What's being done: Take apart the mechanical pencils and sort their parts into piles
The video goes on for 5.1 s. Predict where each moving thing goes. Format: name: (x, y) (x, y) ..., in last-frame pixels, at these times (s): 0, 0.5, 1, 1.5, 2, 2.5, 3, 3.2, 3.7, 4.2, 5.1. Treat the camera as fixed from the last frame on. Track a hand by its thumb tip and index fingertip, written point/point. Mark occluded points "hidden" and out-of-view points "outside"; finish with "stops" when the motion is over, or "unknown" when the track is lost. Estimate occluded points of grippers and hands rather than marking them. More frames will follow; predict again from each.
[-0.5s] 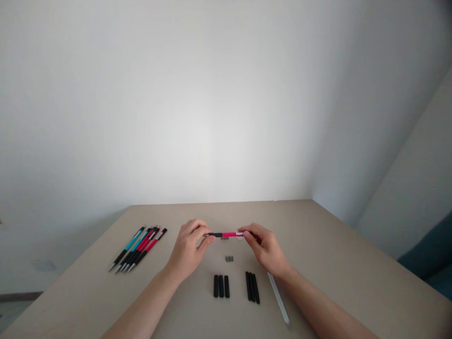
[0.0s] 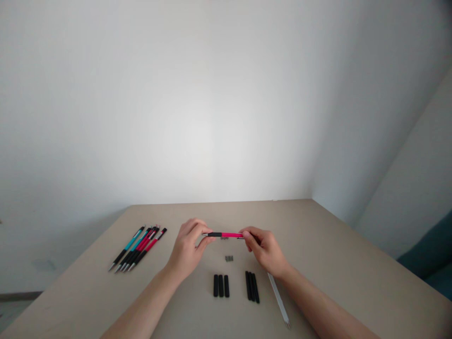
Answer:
pink pen barrel with black clip: (235, 235) (237, 235) (238, 234) (238, 233) (238, 234) (243, 246) (244, 247) (244, 246) (244, 250) (245, 247) (246, 246)
black pen grip section: (215, 234) (217, 233) (219, 233) (218, 233) (218, 234) (227, 244) (227, 244) (227, 243) (225, 247) (227, 243) (227, 242)
silver cone pen tip: (205, 234) hidden hidden hidden hidden (218, 243) (219, 243) (219, 242) (219, 242) (218, 243) (215, 241)
left hand: (212, 236)/(211, 236) (208, 230)/(206, 240) (211, 231)/(209, 240) (210, 232)/(210, 237) (209, 231)/(208, 242) (219, 240)/(216, 248) (218, 241)/(218, 246) (217, 242)/(218, 249) (219, 240)/(211, 259) (217, 239)/(217, 250) (214, 238)/(213, 250)
right hand: (244, 233)/(244, 246) (245, 232)/(248, 246) (247, 231)/(244, 241) (247, 230)/(245, 240) (247, 231)/(245, 241) (235, 247)/(229, 246) (235, 246)/(231, 250) (235, 246)/(232, 251) (233, 249)/(230, 254) (234, 246)/(231, 249) (235, 245)/(231, 246)

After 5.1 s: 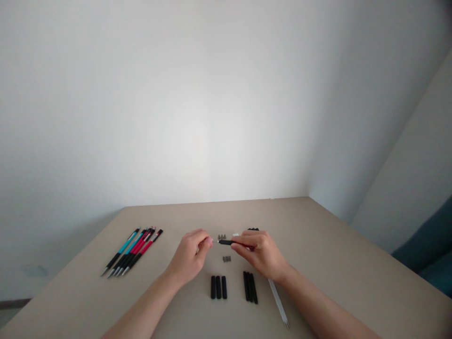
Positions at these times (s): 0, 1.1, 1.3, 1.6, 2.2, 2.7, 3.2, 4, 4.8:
black pen grip section: (225, 242) (230, 237) (230, 235) (230, 235) (230, 234) (230, 234) (229, 234) (229, 235) (226, 245)
left hand: (212, 238)/(210, 251) (210, 240)/(214, 239) (213, 244)/(213, 250) (215, 244)/(218, 248) (215, 246)/(220, 246) (216, 245)/(221, 245) (215, 247)/(222, 244) (215, 247)/(221, 244) (223, 247)/(223, 248)

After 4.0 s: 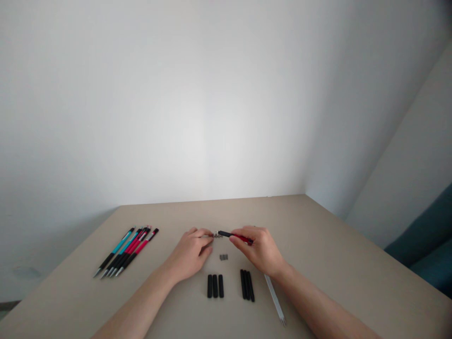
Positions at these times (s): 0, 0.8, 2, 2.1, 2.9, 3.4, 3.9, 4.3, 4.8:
pink pen barrel with black clip: (244, 239) (240, 245) (241, 244) (239, 247) (248, 239) (252, 233) (232, 251) (231, 251) (233, 246)
black pen grip section: (225, 234) (221, 244) (219, 244) (220, 249) (206, 243) (197, 238) (207, 258) stops
thin white pen refill: hidden hidden hidden hidden (225, 240) (216, 222) (219, 232) stops
left hand: (211, 246)/(217, 243) (218, 246)/(219, 247) (219, 249)/(220, 244) (223, 253)/(222, 247) (212, 243)/(215, 246) (210, 234)/(209, 243) (217, 246)/(217, 248) stops
right hand: (232, 236)/(231, 240) (230, 246)/(228, 252) (232, 245)/(230, 251) (230, 247)/(229, 253) (237, 236)/(237, 245) (241, 231)/(240, 240) (234, 251)/(226, 253) (231, 248)/(226, 253) (232, 243)/(228, 247)

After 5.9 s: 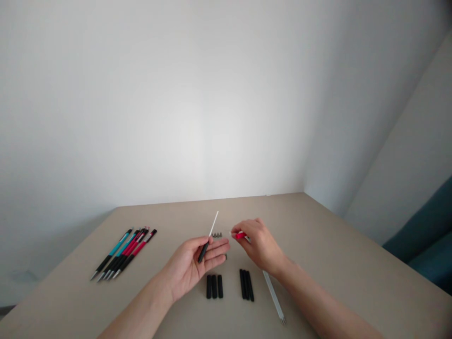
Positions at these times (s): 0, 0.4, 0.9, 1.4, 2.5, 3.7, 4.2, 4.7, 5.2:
pink pen barrel with black clip: (241, 235) (243, 229) (241, 232) (241, 233) (240, 226) (262, 227) (266, 234) (263, 227) (247, 224)
black pen grip section: (203, 251) (201, 248) (197, 243) (198, 243) (202, 251) (202, 251) (202, 250) (193, 245) (186, 241)
thin white pen refill: (213, 225) (209, 220) (203, 215) (204, 216) (213, 224) (213, 222) (212, 222) (199, 218) (195, 229)
left hand: (212, 239)/(213, 242) (208, 235)/(209, 238) (202, 230)/(204, 231) (203, 231)/(205, 233) (211, 240)/(212, 242) (209, 239)/(210, 242) (209, 238)/(210, 242) (196, 230)/(196, 238) (188, 239)/(189, 242)
right hand: (236, 235)/(233, 237) (241, 228)/(240, 233) (241, 233)/(240, 237) (243, 234)/(239, 237) (238, 223)/(236, 226) (265, 228)/(264, 230) (267, 228)/(266, 232) (263, 224)/(264, 229) (247, 223)/(247, 227)

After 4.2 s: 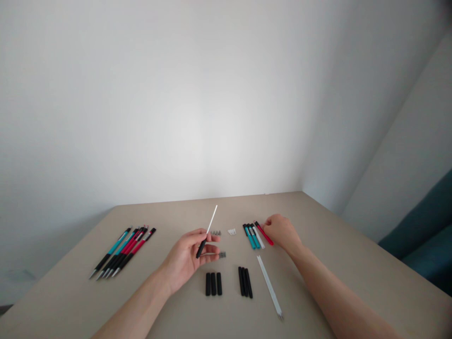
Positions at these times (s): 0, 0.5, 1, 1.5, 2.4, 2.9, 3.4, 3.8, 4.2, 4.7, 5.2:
pink pen barrel with black clip: (264, 233) (261, 225) (245, 222) (223, 246) (222, 242) (220, 247) (220, 252) (221, 252) (222, 250) (222, 249) (225, 238)
black pen grip section: (201, 248) (192, 243) (185, 239) (181, 244) (181, 244) (181, 244) (181, 244) (181, 244) (181, 244) (181, 244) hidden
thin white pen refill: (211, 220) (198, 216) (195, 227) (199, 226) stops
left hand: (208, 236)/(209, 240) (195, 229)/(195, 237) (187, 237)/(188, 240) (223, 251)/(223, 260) (211, 234)/(201, 255) (216, 241)/(209, 261) (218, 249)/(209, 267) (220, 247)/(206, 265) (222, 254)/(214, 262) (219, 253)/(217, 253) (208, 234)/(208, 236)
right hand: (266, 227)/(264, 230) (262, 223)/(263, 227) (246, 221)/(245, 225) (227, 246)/(225, 250) (229, 240)/(236, 255) (225, 249)/(230, 263) (224, 260)/(228, 266) (225, 258)/(230, 265) (226, 251)/(223, 261) (225, 252)/(223, 264) (230, 236)/(223, 245)

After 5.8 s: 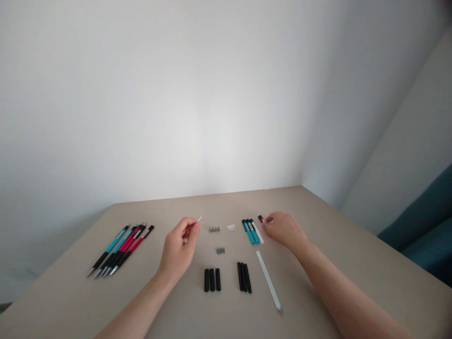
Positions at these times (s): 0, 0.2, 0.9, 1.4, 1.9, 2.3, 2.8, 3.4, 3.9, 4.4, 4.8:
black pen grip section: hidden hidden hidden hidden (185, 231) (205, 251) (203, 246) stops
thin white pen refill: (198, 220) (198, 220) (198, 220) (195, 225) (197, 216) (225, 238) (244, 227) (277, 272) (271, 272) (273, 276) (275, 282)
left hand: (200, 226)/(199, 231) (199, 226)/(199, 231) (188, 225)/(190, 226) (185, 233)/(184, 237) (190, 229)/(191, 234) (213, 247)/(214, 253) (210, 244)/(210, 252) (209, 242)/(210, 249) stops
right hand: (268, 224)/(267, 223) (267, 224)/(264, 225) (262, 226)/(261, 230) (260, 219)/(257, 223) (244, 221)/(243, 227) (232, 233)/(229, 234) (253, 205)/(249, 216) (261, 247)/(268, 254) (271, 257)/(279, 264) (277, 264)/(284, 268) (277, 269)/(284, 274)

